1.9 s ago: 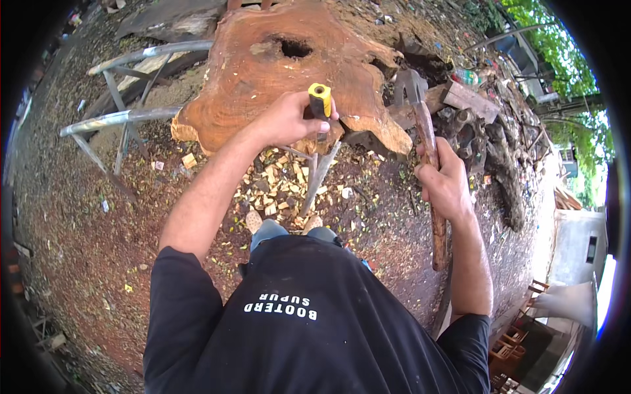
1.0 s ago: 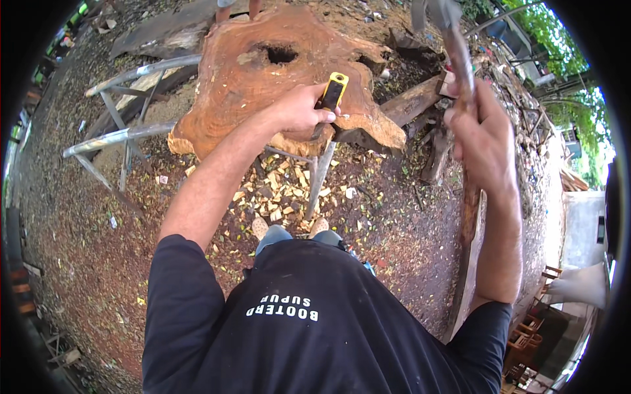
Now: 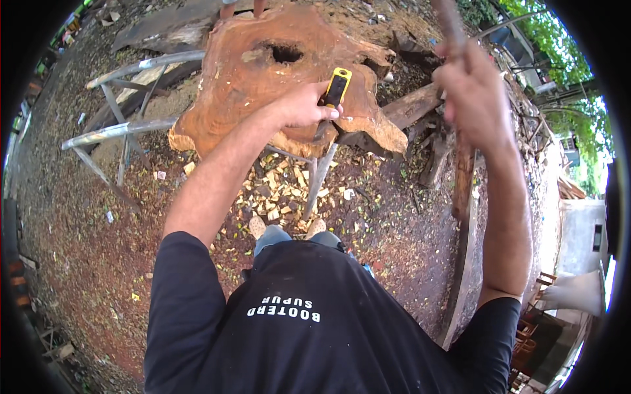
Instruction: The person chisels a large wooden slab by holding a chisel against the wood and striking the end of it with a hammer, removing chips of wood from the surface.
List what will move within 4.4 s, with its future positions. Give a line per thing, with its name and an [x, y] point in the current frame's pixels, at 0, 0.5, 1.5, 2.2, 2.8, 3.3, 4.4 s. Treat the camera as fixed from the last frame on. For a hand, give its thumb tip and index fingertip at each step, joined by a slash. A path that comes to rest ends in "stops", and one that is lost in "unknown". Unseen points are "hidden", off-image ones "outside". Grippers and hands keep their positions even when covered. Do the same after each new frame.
yellow and black handled chisel: [334, 96] [329, 100] [334, 93] [335, 93] [331, 92] [314, 77] [327, 96]
claw hammer with wooden handle: [459, 64] [464, 95] [458, 47] [408, 96] [436, 44] [432, 102] [432, 115]
left hand: [334, 112]/[339, 98] [332, 117]/[336, 103] [336, 110]/[338, 98] [338, 110]/[343, 97] [331, 110]/[337, 95] [325, 89]/[325, 76] [334, 112]/[334, 98]
right hand: [445, 67]/[441, 54] [452, 103]/[446, 86] [439, 39]/[440, 28] [401, 92]/[404, 88] [416, 45]/[418, 45] [420, 105]/[426, 105] [427, 122]/[429, 113]

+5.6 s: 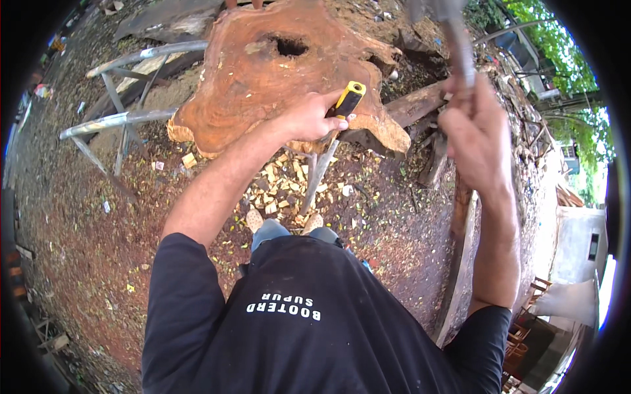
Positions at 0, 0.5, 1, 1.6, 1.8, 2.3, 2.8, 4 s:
yellow and black handled chisel: [345, 106] [346, 110] [336, 128] [324, 141] [332, 107] [339, 95] [340, 93] [344, 102]
claw hammer with wooden handle: [463, 89] [442, 109] [390, 140] [387, 155] [419, 154] [429, 166] [440, 145] [456, 117]
left hand: [343, 122]/[345, 107] [345, 125]/[348, 114] [345, 126]/[351, 111] [326, 154]/[330, 137] [338, 121]/[337, 109] [346, 108]/[344, 97] [345, 108]/[340, 95] [354, 116]/[345, 96]
right hand: [453, 110]/[451, 94] [420, 127]/[431, 121] [395, 156]/[404, 142] [385, 169]/[394, 157] [414, 169]/[414, 156] [422, 179]/[422, 169] [436, 162]/[436, 152] [445, 131]/[444, 119]

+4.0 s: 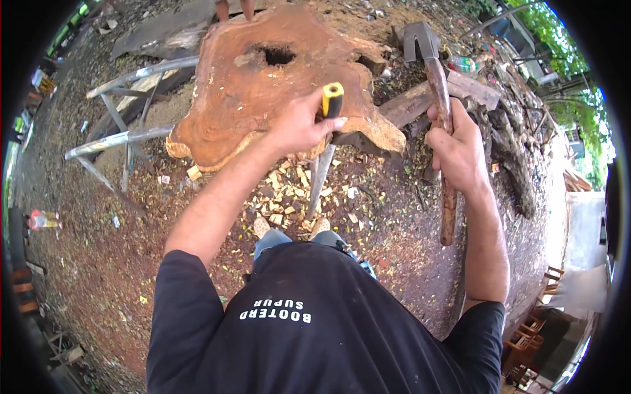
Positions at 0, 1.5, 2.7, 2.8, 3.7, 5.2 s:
yellow and black handled chisel: [331, 106] [331, 91] [324, 121] [326, 127] [317, 85] [323, 78]
claw hammer with wooden handle: [444, 110] [465, 83] [370, 133] [371, 134] [426, 169] [414, 139]
left hand: [342, 120]/[332, 100] [343, 102]/[330, 89] [334, 132]/[325, 121] [333, 137]/[326, 125] [333, 97]/[317, 86] [342, 91]/[320, 80]
right hand: [433, 127]/[432, 114] [449, 89]/[445, 67] [374, 135]/[381, 120] [373, 138]/[380, 124] [423, 177]/[421, 168] [411, 148]/[417, 141]

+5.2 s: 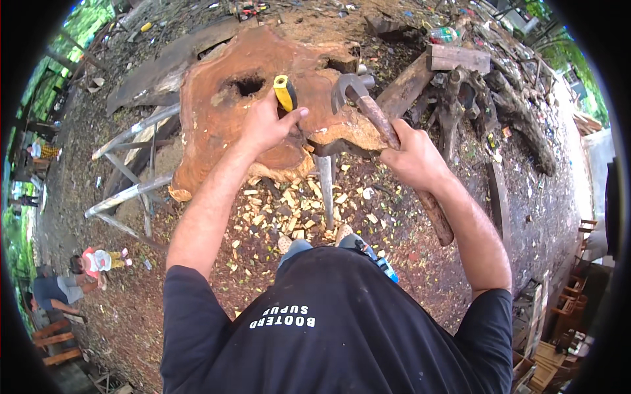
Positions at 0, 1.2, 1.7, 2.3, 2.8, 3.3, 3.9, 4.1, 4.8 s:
yellow and black handled chisel: [287, 99] [293, 108] [294, 107] [291, 109] [292, 111] [290, 121] [346, 188] [309, 111] [294, 100]
claw hammer with wooden handle: [389, 136] [343, 115] [343, 106] [364, 74] [344, 84] [327, 128] [405, 186] [413, 194] [405, 206]
left hand: [307, 108]/[286, 102] [305, 116]/[288, 102] [308, 115]/[292, 103] [308, 115]/[292, 102] [309, 118]/[293, 107] [303, 124]/[287, 115] [340, 185]/[349, 170] [330, 124]/[322, 108] [308, 109]/[296, 95]
right hand: [387, 146]/[395, 136] [340, 124]/[350, 106] [346, 112]/[353, 96] [352, 93]/[363, 80] [349, 111]/[358, 96] [336, 132]/[344, 118] [397, 194]/[397, 183] [407, 204]/[406, 194] [402, 215]/[399, 208]

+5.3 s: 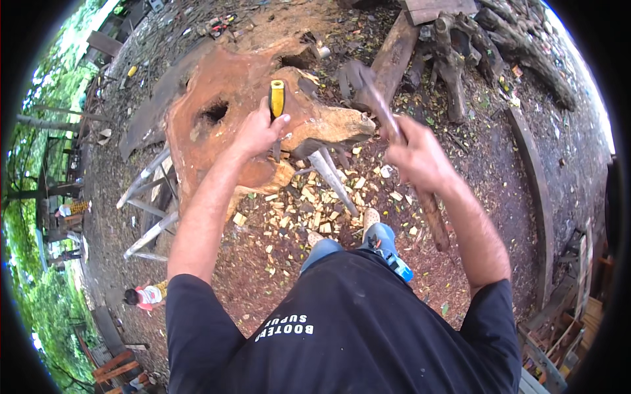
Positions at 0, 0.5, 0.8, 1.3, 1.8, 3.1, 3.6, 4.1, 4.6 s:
yellow and black handled chisel: [277, 106] [274, 113] [278, 117] [274, 123] [271, 127] [308, 165] [331, 185] [221, 120] [266, 114]
claw hammer with wooden handle: [396, 136] [333, 91] [321, 119] [324, 120] [308, 106] [377, 180] [387, 182] [387, 186] [394, 188]
left hand: [286, 113]/[273, 105] [284, 120]/[269, 109] [286, 123]/[270, 110] [285, 130]/[271, 118] [284, 134]/[270, 120] [306, 164]/[305, 158] [336, 182]/[330, 177] [247, 102]/[241, 114] [290, 106]/[279, 116]
right hand: [392, 144]/[389, 131] [328, 94]/[334, 89] [320, 115]/[332, 101] [322, 118]/[328, 108] [314, 113]/[322, 98] [373, 191]/[373, 179] [381, 192]/[381, 182] [385, 196]/[383, 186] [390, 199]/[388, 190]

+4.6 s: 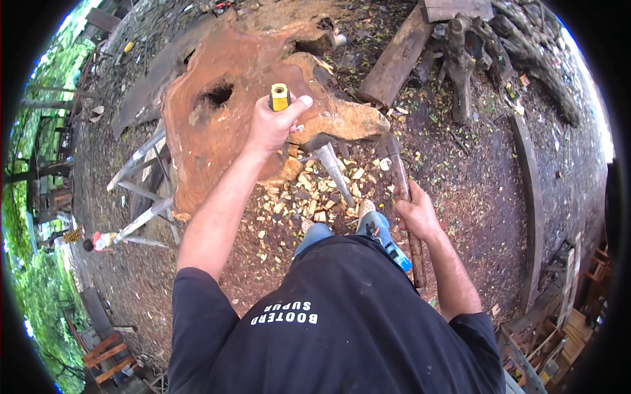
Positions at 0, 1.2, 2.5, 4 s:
yellow and black handled chisel: [280, 102] [292, 129] [304, 108] [313, 110]
claw hammer with wooden handle: [403, 189] [344, 158] [417, 147] [384, 122]
left hand: [307, 97]/[294, 106] [321, 127]/[313, 125] [330, 118]/[316, 119] [331, 117]/[321, 116]
right hand: [398, 201]/[397, 190] [354, 176]/[361, 155] [408, 170]/[406, 147] [369, 138]/[377, 119]

